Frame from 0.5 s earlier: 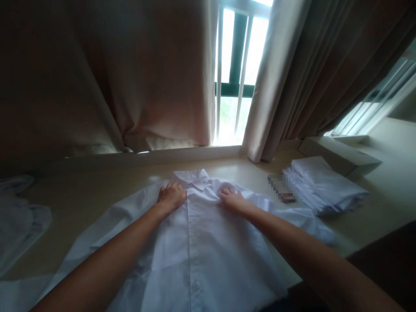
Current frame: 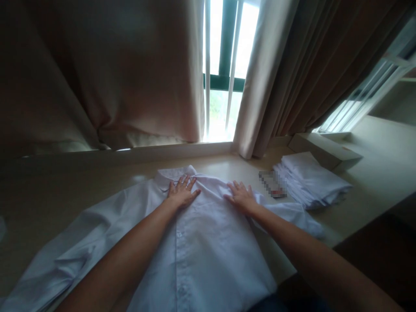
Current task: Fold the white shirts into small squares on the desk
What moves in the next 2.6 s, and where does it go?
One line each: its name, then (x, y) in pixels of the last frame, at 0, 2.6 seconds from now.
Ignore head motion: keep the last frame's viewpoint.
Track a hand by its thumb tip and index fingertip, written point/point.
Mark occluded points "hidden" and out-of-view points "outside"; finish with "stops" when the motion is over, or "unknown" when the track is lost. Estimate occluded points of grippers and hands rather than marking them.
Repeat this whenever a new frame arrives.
left hand: (200, 190)/(195, 178) (218, 186)/(217, 180)
right hand: (225, 195)/(228, 185) (348, 161)/(350, 165)

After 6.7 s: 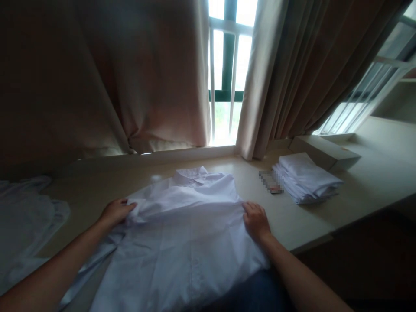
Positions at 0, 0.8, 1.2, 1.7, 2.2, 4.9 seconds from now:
white button-up shirt: (192, 238) (196, 228) (206, 221) (208, 220) (214, 217) hidden
right hand: (246, 214)/(242, 205) (242, 201)/(243, 202) (243, 200)/(244, 197) (248, 195)/(248, 197) (249, 193)/(248, 193) unknown

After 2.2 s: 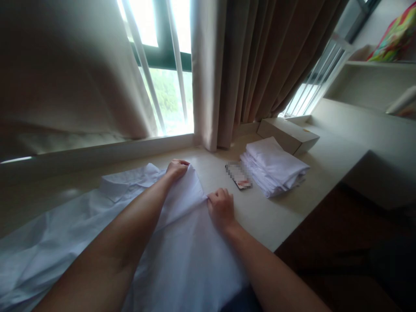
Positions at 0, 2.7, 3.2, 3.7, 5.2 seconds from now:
white button-up shirt: (159, 247) hidden hidden outside outside

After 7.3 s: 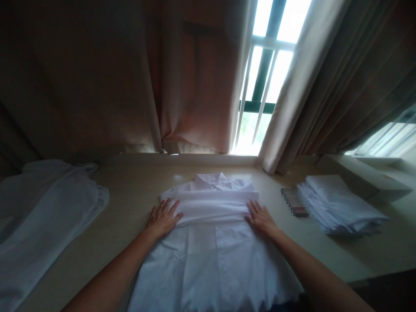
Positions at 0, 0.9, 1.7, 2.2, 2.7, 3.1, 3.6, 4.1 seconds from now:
left hand: (183, 211)/(179, 200) (181, 214)/(175, 200) (181, 214)/(175, 200) (182, 213)/(175, 200) (203, 216)/(202, 203) (203, 219)/(197, 203) (190, 198)/(184, 189) (184, 201)/(173, 190)

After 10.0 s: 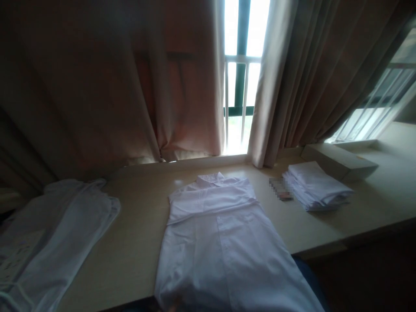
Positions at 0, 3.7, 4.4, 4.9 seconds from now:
white button-up shirt: hidden hidden (211, 250) (206, 227)

